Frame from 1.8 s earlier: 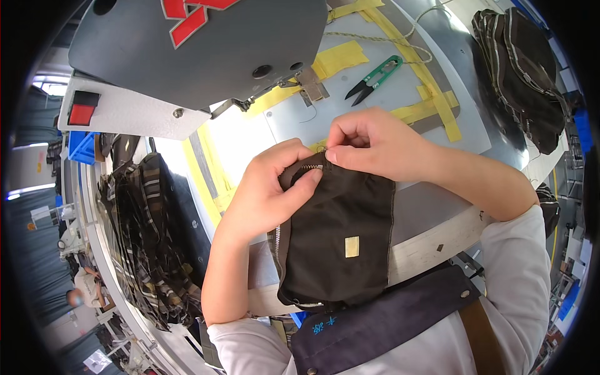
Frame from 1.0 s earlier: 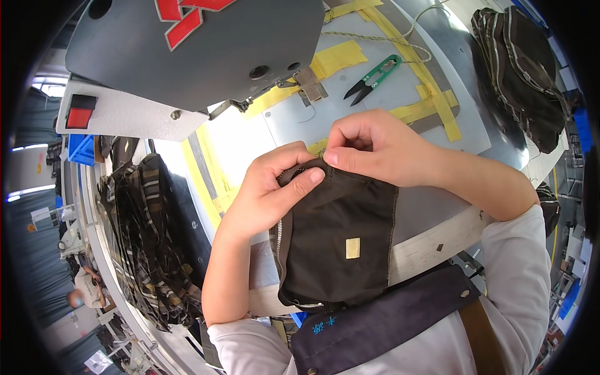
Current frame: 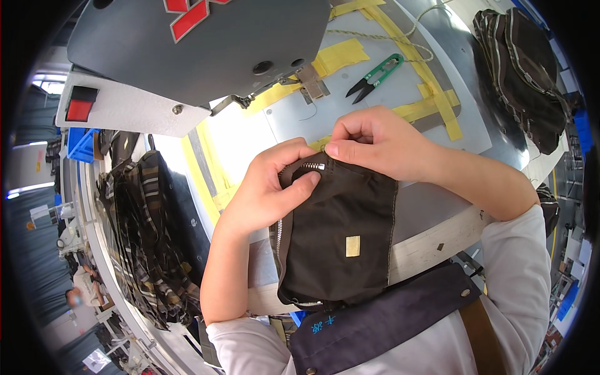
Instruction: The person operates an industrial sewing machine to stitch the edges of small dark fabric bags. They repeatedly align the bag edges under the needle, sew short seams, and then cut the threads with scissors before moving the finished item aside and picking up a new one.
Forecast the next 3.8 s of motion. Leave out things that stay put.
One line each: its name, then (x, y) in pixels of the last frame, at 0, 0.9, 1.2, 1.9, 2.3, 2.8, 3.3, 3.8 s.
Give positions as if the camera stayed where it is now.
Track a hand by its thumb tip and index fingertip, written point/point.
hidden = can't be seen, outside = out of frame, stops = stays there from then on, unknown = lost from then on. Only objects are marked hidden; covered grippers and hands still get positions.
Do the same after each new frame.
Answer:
dark zippered fabric bag: (337, 232) (337, 231) (337, 231) (542, 73) (534, 64) stops
green thread snips: (376, 77) (376, 77) (376, 77) (376, 77) (376, 77) (376, 73) (441, 62) (444, 64)
left hand: (319, 177)/(316, 168) (323, 176)/(318, 163) (324, 174)/(317, 162) outside outside outside (123, 226)/(113, 220) (102, 210)/(102, 211)
right hand: (328, 153)/(338, 161) (335, 134)/(334, 148) (371, 172)/(349, 152) unknown

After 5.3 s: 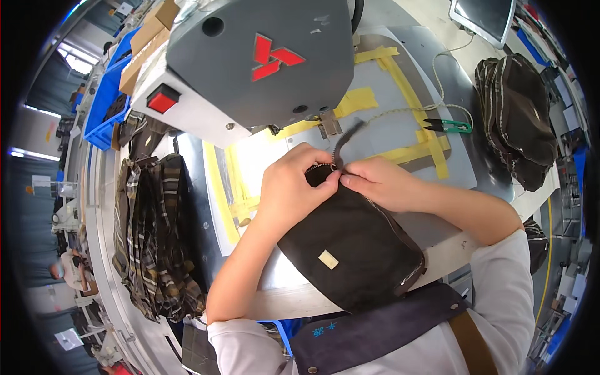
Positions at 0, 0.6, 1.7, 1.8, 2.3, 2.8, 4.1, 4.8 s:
dark zippered fabric bag: (349, 244) (350, 222) (328, 241) stops
left hand: (334, 175)/(325, 161) (309, 164)/(301, 156) (320, 184)/(321, 177) (320, 185)/(321, 176) (327, 182)/(327, 177) (327, 181)/(326, 175) stops
right hand: (342, 180)/(354, 186) (348, 155)/(343, 155) (347, 188)/(340, 179) (349, 188)/(341, 180) (342, 171)/(342, 167) (338, 164)/(340, 166) (337, 167)/(342, 172) (342, 175)/(347, 171)

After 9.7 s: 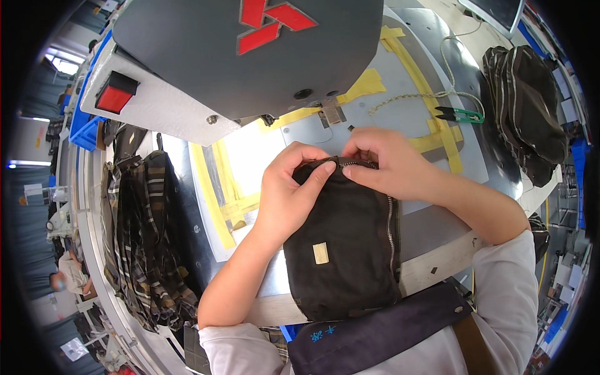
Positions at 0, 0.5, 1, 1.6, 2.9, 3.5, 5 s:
dark zippered fabric bag: (342, 241) (348, 236) (354, 222) (361, 197) (360, 205) stops
left hand: (329, 167)/(324, 163) (325, 158)/(319, 154) (321, 141)/(314, 139) (324, 118)/(311, 115) (316, 113)/(306, 110) (332, 155)/(323, 127) (333, 164)/(327, 130)
right hand: (347, 173)/(350, 163) (352, 155)/(353, 149) (346, 131)/(349, 124) (348, 108)/(349, 101) (352, 135)/(334, 122) (351, 120)/(351, 111) (348, 114)/(350, 105)

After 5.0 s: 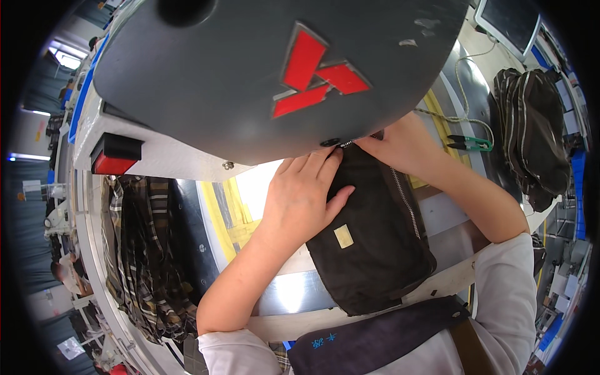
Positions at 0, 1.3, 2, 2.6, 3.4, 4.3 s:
right hand: (360, 139)/(362, 129) (360, 143)/(356, 142) (369, 162)/(354, 146) (370, 163)/(353, 143) (366, 152)/(353, 134) (371, 158)/(353, 140)

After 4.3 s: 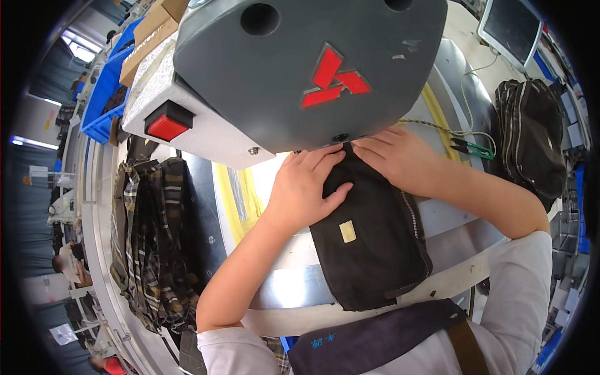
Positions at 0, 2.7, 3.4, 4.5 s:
dark zippered fabric bag: (369, 227) (352, 282) (349, 281) (362, 275)
green thread snips: (472, 148) hidden (387, 176) (413, 142)
left hand: (342, 185)/(340, 155) (348, 231)/(355, 212) (352, 233)/(361, 215) (345, 221)/(348, 227)
right hand: (376, 163)/(360, 146) (456, 172)/(454, 160) (383, 183)/(388, 168) (393, 213)/(387, 210)

